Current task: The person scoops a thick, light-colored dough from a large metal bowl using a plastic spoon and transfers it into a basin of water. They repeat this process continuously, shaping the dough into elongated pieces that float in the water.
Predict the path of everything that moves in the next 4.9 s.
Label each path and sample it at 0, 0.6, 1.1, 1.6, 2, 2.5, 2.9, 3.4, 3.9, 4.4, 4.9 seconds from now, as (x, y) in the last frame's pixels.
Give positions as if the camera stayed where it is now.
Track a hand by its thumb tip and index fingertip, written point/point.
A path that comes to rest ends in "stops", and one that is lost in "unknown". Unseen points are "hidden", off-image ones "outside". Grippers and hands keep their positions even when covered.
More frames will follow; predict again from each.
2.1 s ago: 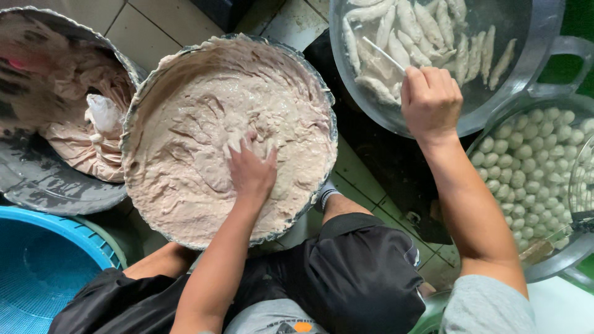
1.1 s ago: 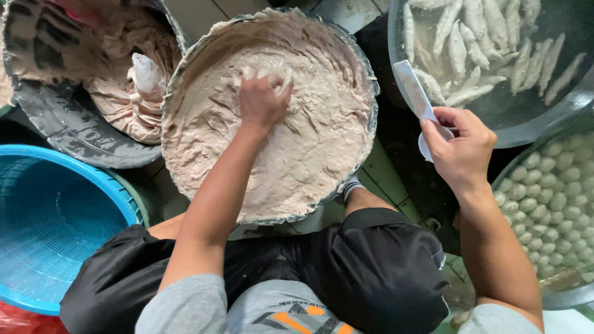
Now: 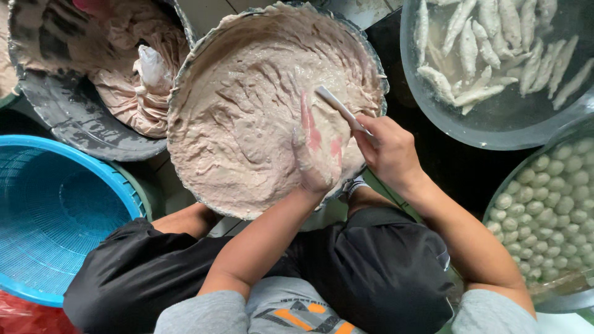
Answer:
white plastic spoon: (347, 116) (351, 169) (467, 71) (468, 52) (341, 145) outside (286, 234) (352, 160) (396, 102) (375, 124) (330, 155)
small elongated dough piece: (330, 128) (327, 135) (453, 59) (447, 52) hidden hidden hidden hidden hidden hidden hidden
left hand: (296, 130)/(306, 91) (278, 100)/(285, 72) (259, 102)/(270, 87) (268, 120)/(274, 107) (286, 131)/(286, 116) (293, 132)/(294, 118) (300, 135)/(296, 119) (302, 136)/(296, 117) (280, 121)/(283, 115) (296, 134)/(297, 119) (304, 131)/(299, 125)
right hand: (357, 134)/(359, 117) (348, 165)/(344, 144) (470, 87)/(473, 79) (488, 84)/(487, 80) (377, 184)/(377, 168) outside (338, 263)/(330, 246) (363, 197)/(340, 135) (393, 132)/(391, 88) (370, 153)/(372, 107) (345, 189)/(330, 143)

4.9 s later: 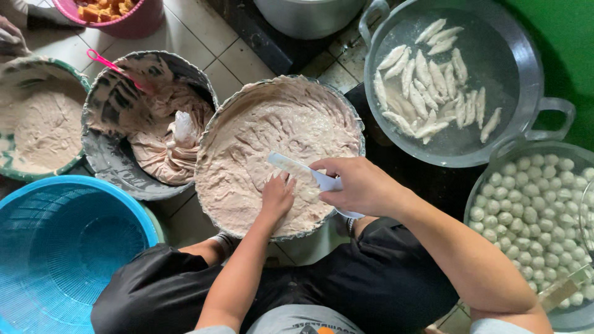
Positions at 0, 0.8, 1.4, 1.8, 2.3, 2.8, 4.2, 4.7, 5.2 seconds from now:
white plastic spoon: (311, 174) (313, 178) (301, 169) (302, 169) (371, 133) (403, 154) (382, 160) (376, 160) (392, 153)
large lump of dough: hidden hidden hidden hidden hidden (308, 124) (327, 184) (294, 177) (294, 162)
left hand: (294, 179)/(290, 175) (287, 183)/(290, 170) (301, 187)/(293, 177) (280, 186)/(276, 188) (286, 172)/(287, 180) (316, 135)/(316, 122) (323, 180)/(336, 163) (281, 170)/(295, 147) (273, 141)/(299, 137)
right hand: (323, 199)/(310, 168) (329, 194)/(312, 173) (320, 189)/(317, 173) (324, 185)/(312, 169) (375, 156)/(375, 126) (397, 170)/(404, 146) (378, 172)/(382, 154) (374, 172)/(376, 154) (389, 165)/(391, 148)

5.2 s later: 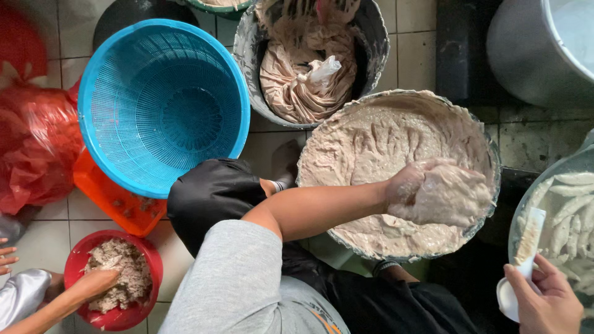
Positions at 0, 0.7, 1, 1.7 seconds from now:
white plastic spoon: (523, 262) hidden hidden (559, 273)
large lump of dough: (449, 196) outside hidden hidden
left hand: (450, 161)/(482, 182) outside unknown
right hand: (510, 268)/(525, 256) (546, 259)/(563, 252) (551, 263)/(570, 260) (542, 282)/(566, 275)

